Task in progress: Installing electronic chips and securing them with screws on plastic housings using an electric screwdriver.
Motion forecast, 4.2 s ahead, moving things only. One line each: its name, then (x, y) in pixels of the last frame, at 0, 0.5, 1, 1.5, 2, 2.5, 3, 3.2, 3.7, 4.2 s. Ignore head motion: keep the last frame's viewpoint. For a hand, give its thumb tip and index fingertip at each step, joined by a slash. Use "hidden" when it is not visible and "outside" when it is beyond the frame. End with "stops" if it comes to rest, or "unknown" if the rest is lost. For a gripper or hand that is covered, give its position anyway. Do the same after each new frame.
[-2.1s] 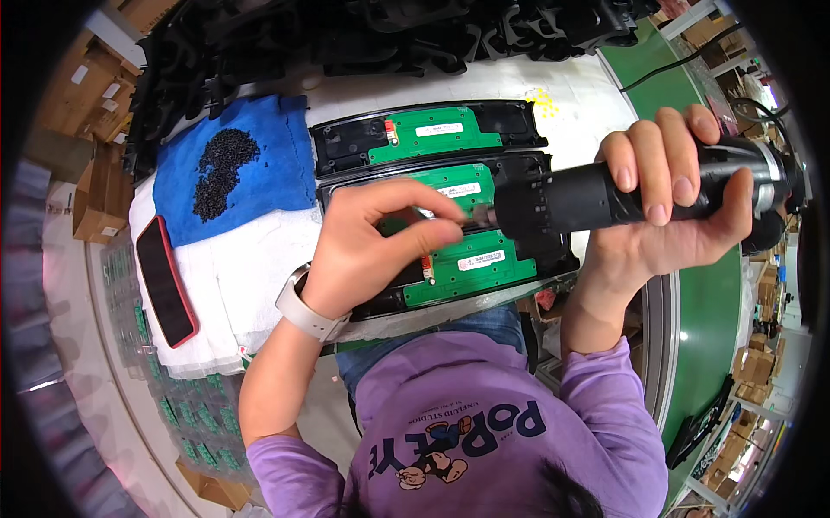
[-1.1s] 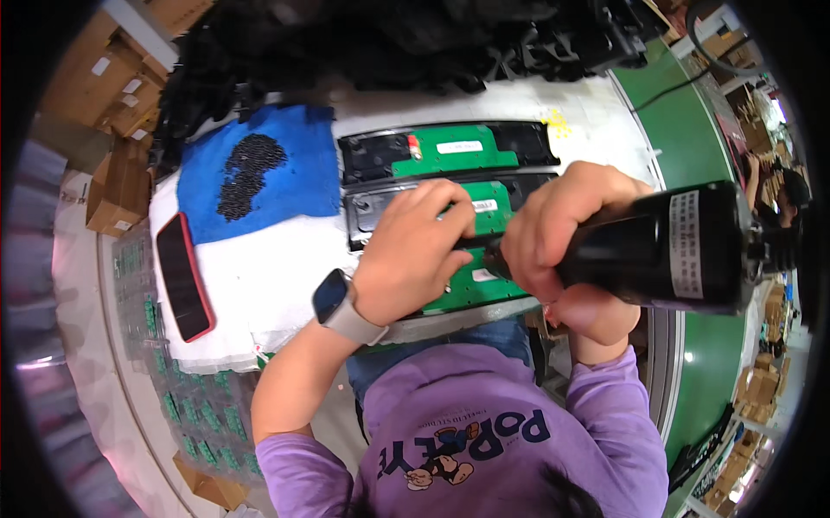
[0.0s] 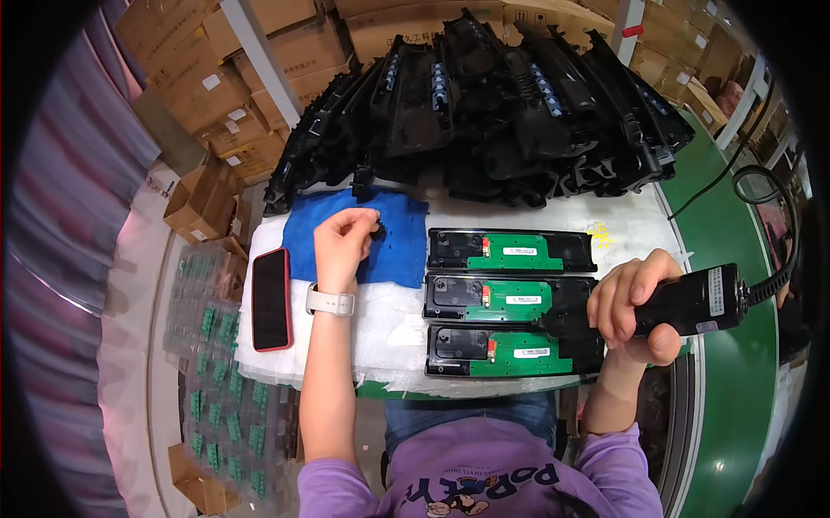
black electric screwdriver: (655, 308) (656, 294) (630, 289) (629, 287) (631, 287) (632, 286) (628, 285) (626, 287) (585, 294) (569, 301)
left hand: (370, 215)/(374, 216) (431, 241)/(439, 253) (477, 274)/(484, 287) (490, 291)/(497, 292) (489, 287)/(496, 288) (489, 289)/(494, 289) (493, 294)/(495, 293) (490, 294)/(495, 297) (490, 277)/(497, 290) (491, 284)/(497, 294)
right hand: (663, 340)/(645, 288) (687, 327)/(659, 260) (713, 331)/(694, 259) (704, 314)/(676, 251) (712, 306)/(686, 243) (712, 306)/(684, 244) (705, 307)/(672, 249) (704, 307)/(672, 249) (570, 316)/(557, 268) (483, 326)/(508, 315)

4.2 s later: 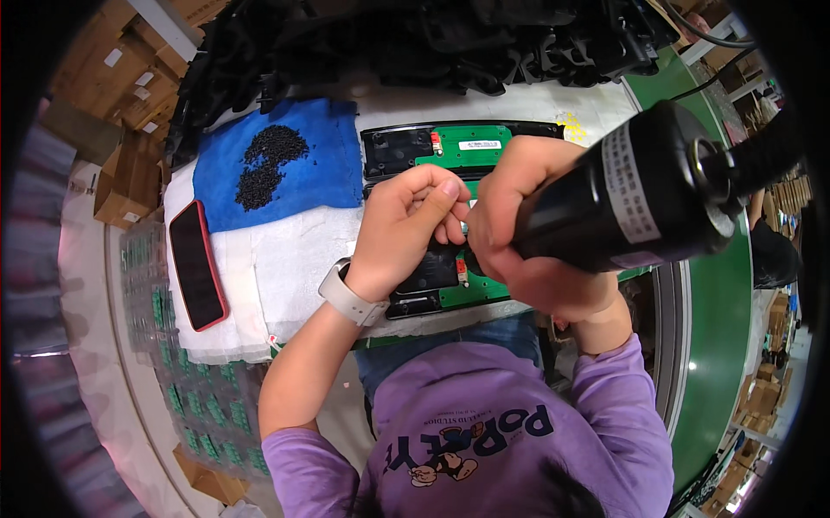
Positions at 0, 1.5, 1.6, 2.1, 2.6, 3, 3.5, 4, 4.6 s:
black electric screwdriver: (597, 207) (649, 257) (639, 275) (622, 316) (611, 327) (611, 357) (665, 260) (654, 247) (648, 246)
left hand: (457, 188)/(465, 201) (473, 212)/(473, 212) (476, 218)/(477, 214) (495, 226)/(495, 230) (492, 222)/(491, 231) (491, 223)/(489, 230) (485, 223)/(490, 233) (490, 259)/(493, 253) (489, 253)/(500, 236)
right hand: (467, 252)/(509, 234) (711, 296)/(669, 219) (676, 332)/(635, 243) (598, 399)/(595, 305) (552, 406)/(564, 324) (556, 431)/(562, 341) (752, 306)/(730, 237) (746, 267)/(724, 206) (743, 246)/(714, 191)

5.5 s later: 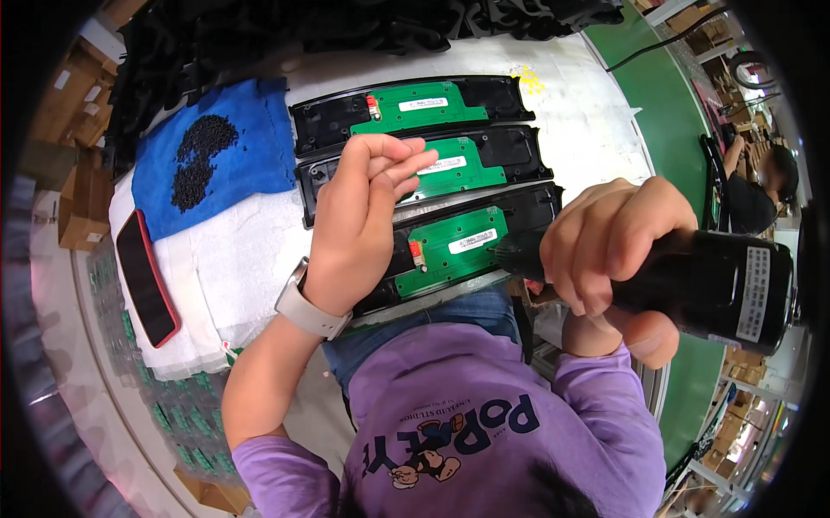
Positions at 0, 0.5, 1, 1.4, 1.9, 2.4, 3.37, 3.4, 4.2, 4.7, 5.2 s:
black electric screwdriver: (655, 275) (668, 229) (649, 165) (647, 176) (643, 222) (616, 351) (639, 205) (637, 205) (629, 203) (653, 308) (636, 325)
black plastic housing with green circuit board: (449, 250) (449, 250) (449, 250) (449, 250) (449, 250) (449, 250) (449, 250) (449, 250) (449, 250) (470, 249) (470, 248)
left hand: (386, 170)/(405, 154) (400, 159)/(401, 164) (427, 192)/(424, 185) (432, 195)/(434, 202) (431, 185)/(447, 163) (400, 157)/(423, 157) (447, 208)/(439, 208) (448, 213)/(439, 213) (459, 244)/(451, 227) (453, 266)/(465, 227) (454, 256)/(464, 226)
right hand: (642, 362)/(638, 254) (708, 284)/(687, 199) (769, 203)/(740, 120) (764, 206)/(740, 129) (739, 247)/(704, 176) (603, 443)/(601, 370) (763, 252)/(746, 172) (760, 251)/(743, 170) (744, 208)/(709, 149) (674, 404)/(675, 316) (623, 420)/(622, 355)

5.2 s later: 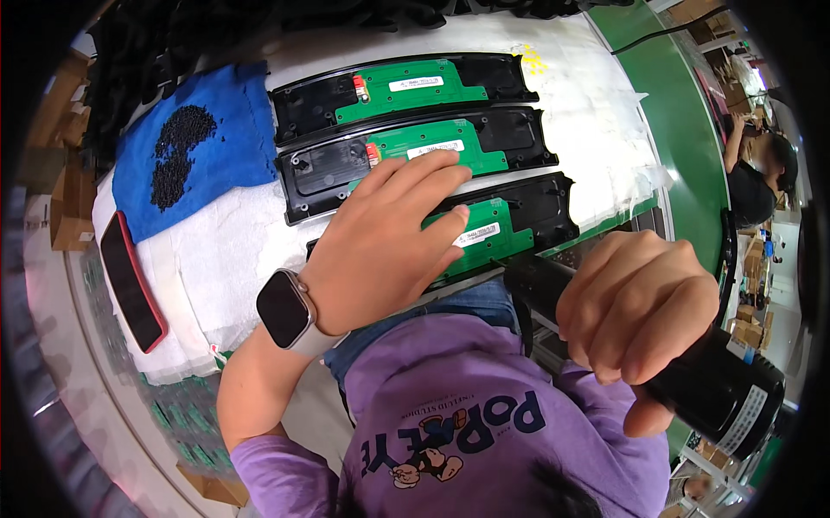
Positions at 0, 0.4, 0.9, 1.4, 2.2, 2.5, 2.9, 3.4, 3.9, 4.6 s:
black electric screwdriver: (651, 343) (679, 313) (690, 283) (698, 280) (624, 214) (582, 210) (543, 376) (492, 436) (521, 393) (606, 234)
black plastic housing with green circuit board: (467, 243) (454, 247) (447, 249) (447, 249) (447, 249) (447, 249) (444, 248) (442, 248) (445, 246) (429, 265)
left hand: (450, 252)/(460, 220) (449, 239)/(457, 214) (169, 169)/(162, 173) (156, 140)/(164, 134) (351, 230)/(357, 217) (348, 224)/(357, 209) (397, 260)/(400, 250) (404, 250)/(400, 250) (406, 243)/(405, 243) (397, 245)/(392, 235)
right hand: (631, 441)/(636, 379) (691, 406)/(715, 318) (706, 372)/(719, 275) (723, 382)/(730, 261) (790, 301)/(733, 127) (796, 250)/(734, 110) (580, 505)/(572, 444) outside/(451, 484) (559, 516)/(533, 438) (757, 305)/(749, 204)

